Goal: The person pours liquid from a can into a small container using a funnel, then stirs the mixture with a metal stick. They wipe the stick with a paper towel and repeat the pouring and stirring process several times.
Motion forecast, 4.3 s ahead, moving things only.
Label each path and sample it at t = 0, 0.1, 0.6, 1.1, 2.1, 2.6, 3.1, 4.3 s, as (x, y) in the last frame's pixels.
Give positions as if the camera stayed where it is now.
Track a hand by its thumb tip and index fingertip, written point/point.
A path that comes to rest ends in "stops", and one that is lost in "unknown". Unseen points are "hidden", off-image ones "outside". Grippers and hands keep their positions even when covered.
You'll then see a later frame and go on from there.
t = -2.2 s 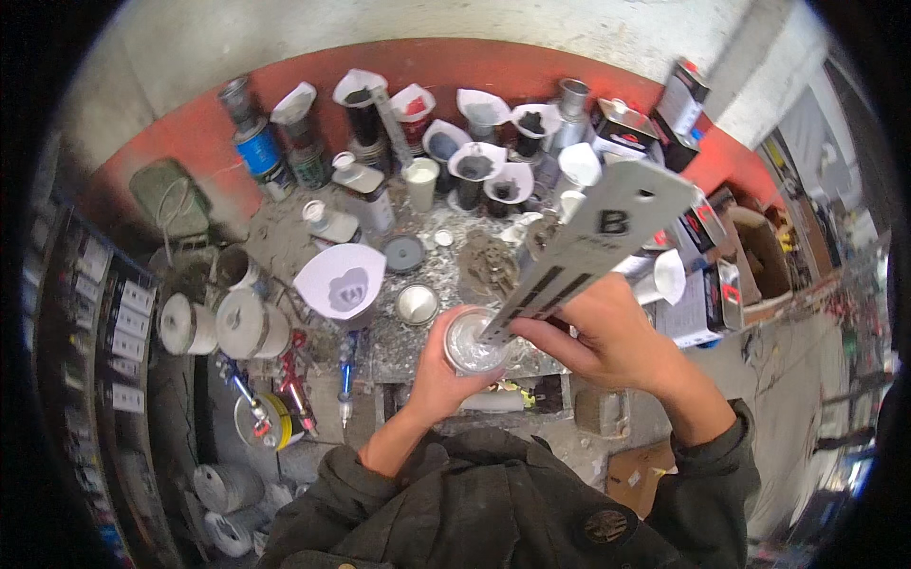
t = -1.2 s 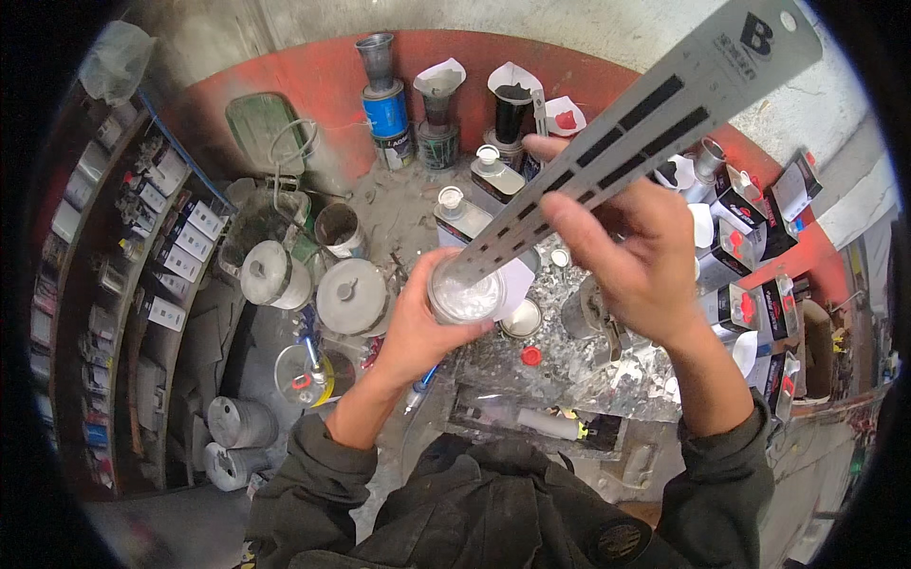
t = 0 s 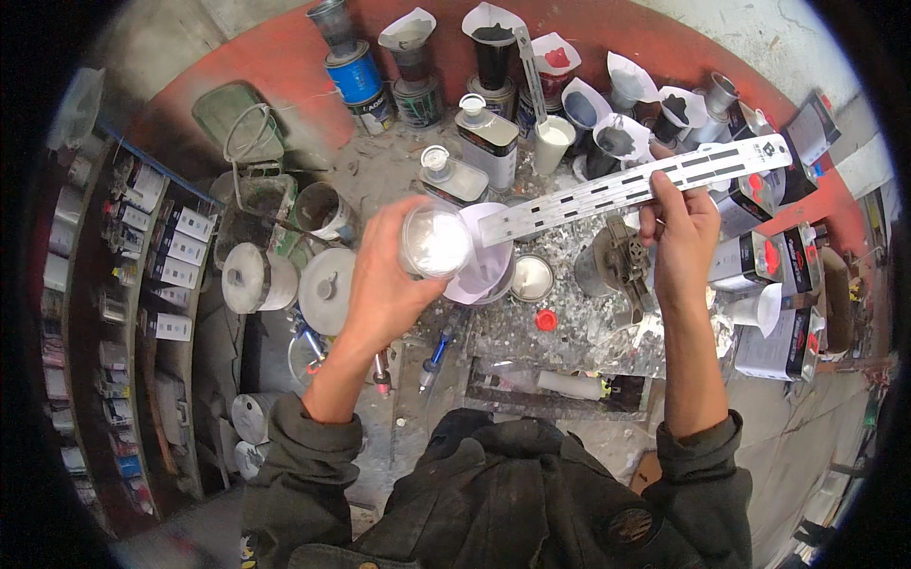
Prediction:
clear plastic mixing cup: (436, 242) (437, 242) (428, 240) (430, 240) (394, 255) (516, 283) (512, 270) (512, 270)
metal mixing stick with black markings: (633, 188) (636, 191) (647, 198) (651, 207) (622, 198) (628, 204) (625, 225) (647, 216)
left hand: (440, 273)/(423, 206) (440, 273)/(423, 204) (425, 272)/(419, 201) (418, 267)/(429, 199) (439, 279)/(338, 243) (534, 306)/(498, 275) (526, 351)/(510, 329) (341, 279)/(340, 267)
right hand: (657, 170)/(649, 151) (658, 174)/(648, 153) (663, 187)/(656, 161) (662, 198)/(657, 170) (659, 191)/(647, 188) (680, 200)/(666, 181) (673, 221)/(661, 195) (660, 215)/(646, 224)

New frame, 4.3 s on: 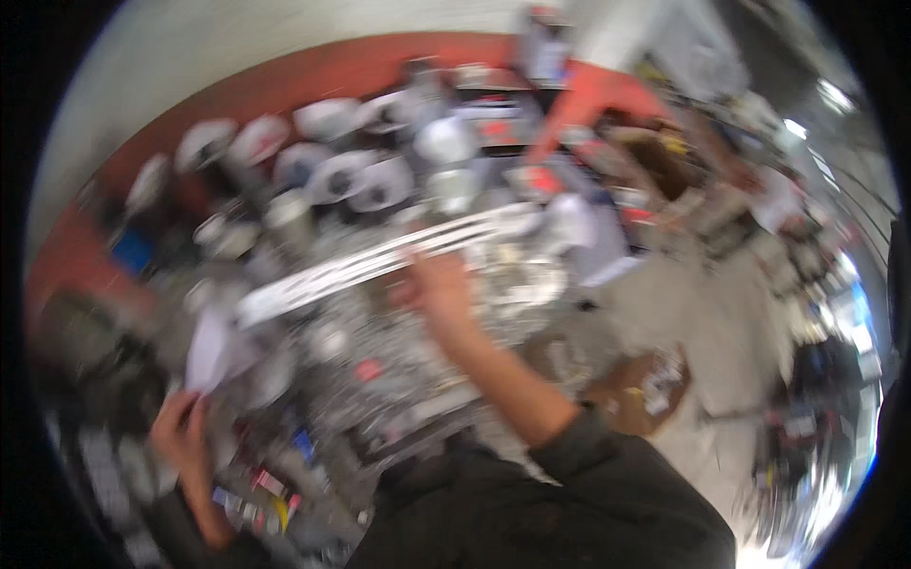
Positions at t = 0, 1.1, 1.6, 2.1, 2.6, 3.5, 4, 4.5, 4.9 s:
metal mixing stick with black markings: (387, 259) (274, 309) (277, 298) (283, 275) (307, 295) (277, 286) (311, 292) (322, 292) (365, 277)
white paper cone strainer: (216, 349) (159, 367) (170, 366) (173, 368) (172, 365) (177, 363) (177, 360) (180, 355) (187, 341)
left hand: (190, 409)/(185, 399) (176, 427)/(164, 413) (181, 426)/(169, 412) (183, 428)/(171, 414) (182, 426)/(168, 413) (180, 425)/(169, 411) (176, 426)/(164, 411) (176, 423)/(166, 410) (189, 412)/(178, 402)
right hand: (396, 253)/(391, 265) (260, 356)/(234, 343) (261, 346)/(244, 326) (264, 326)/(247, 303) (317, 259)/(316, 240) (264, 325)/(253, 307) (336, 252)/(327, 254) (329, 280)/(324, 265) (391, 258)/(383, 269)

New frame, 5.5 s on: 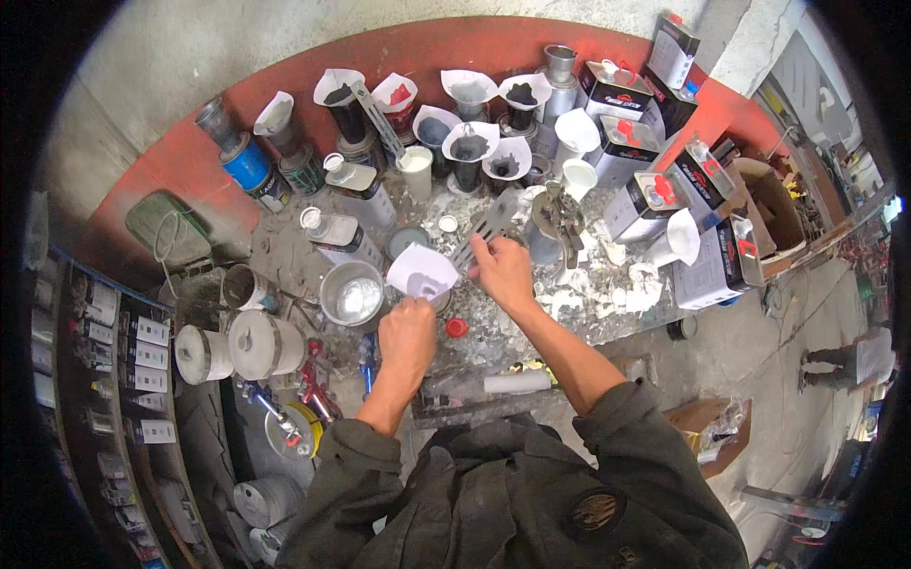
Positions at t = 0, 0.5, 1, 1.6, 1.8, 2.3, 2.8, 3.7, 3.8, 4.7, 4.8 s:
round gray spray cup lid: (407, 242) (407, 242) (407, 242) (407, 242) (407, 242) (407, 242) (407, 242) (407, 242) (407, 242) (414, 238) (415, 222)
left hand: (415, 320)/(418, 315) (426, 341)/(431, 316) (415, 402)/(410, 388) (373, 394)/(370, 390) (395, 390)/(391, 387) (393, 384)/(392, 381) (354, 390)/(348, 385) (418, 391)/(414, 386) (421, 391)/(417, 386) (355, 441)/(354, 438) (360, 438)/(358, 435)
right hand: (473, 235)/(479, 260) (503, 220)/(512, 227) (518, 222)/(528, 233) (568, 317)/(565, 315) (561, 344)/(560, 340) (614, 326)/(611, 325) (581, 332)/(579, 333) (586, 348)/(584, 344) (593, 311)/(590, 305) (415, 262)/(417, 211) (418, 248)/(420, 195)

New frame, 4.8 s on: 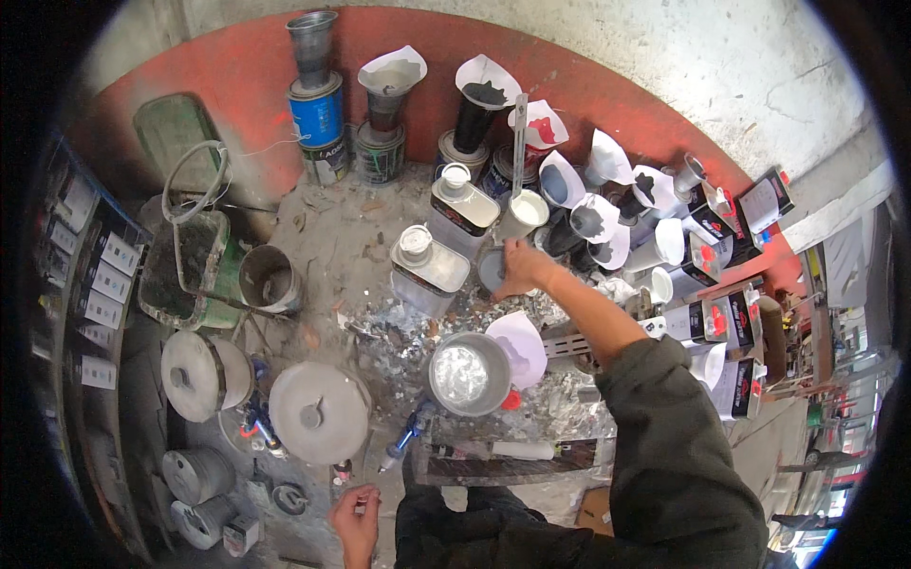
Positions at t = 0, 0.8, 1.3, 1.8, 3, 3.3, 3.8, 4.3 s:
blue spray gun with gray cup: (416, 422) (416, 422) (419, 423) (429, 402) (413, 409) (371, 451) (499, 418) (675, 517)
round gray spray cup lid: (494, 269) (596, 242) (491, 374) (453, 390) (460, 381) (458, 455) (630, 476) (697, 446)
left hand: (374, 495)/(370, 490) (410, 488)/(406, 482) (416, 457)/(403, 439) (433, 427)/(417, 405) (430, 404)/(420, 397) (418, 432)/(409, 422) (527, 454)/(519, 446) (615, 527)/(620, 505)
right hand: (495, 303)/(509, 241) (599, 309)/(576, 236) (517, 399)/(469, 307) (514, 407)/(438, 352) (454, 430)/(443, 339) (453, 502)/(434, 421) (582, 515)/(643, 440) (700, 535)/(715, 485)

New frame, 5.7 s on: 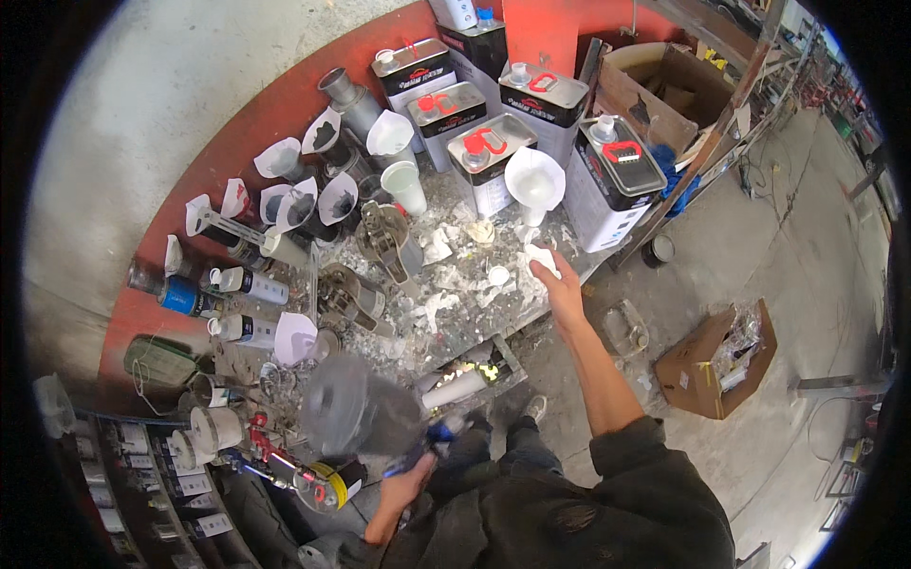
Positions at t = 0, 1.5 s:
blue spray gun with gray cup: (420, 438) (504, 367)
round gray spray cup lid: (335, 403) (541, 306)
crumpled white rag: (542, 259) (607, 346)
left hand: (427, 456)/(425, 459) (507, 385)/(490, 395)
right hand: (534, 261)/(534, 248) (593, 357)/(603, 324)

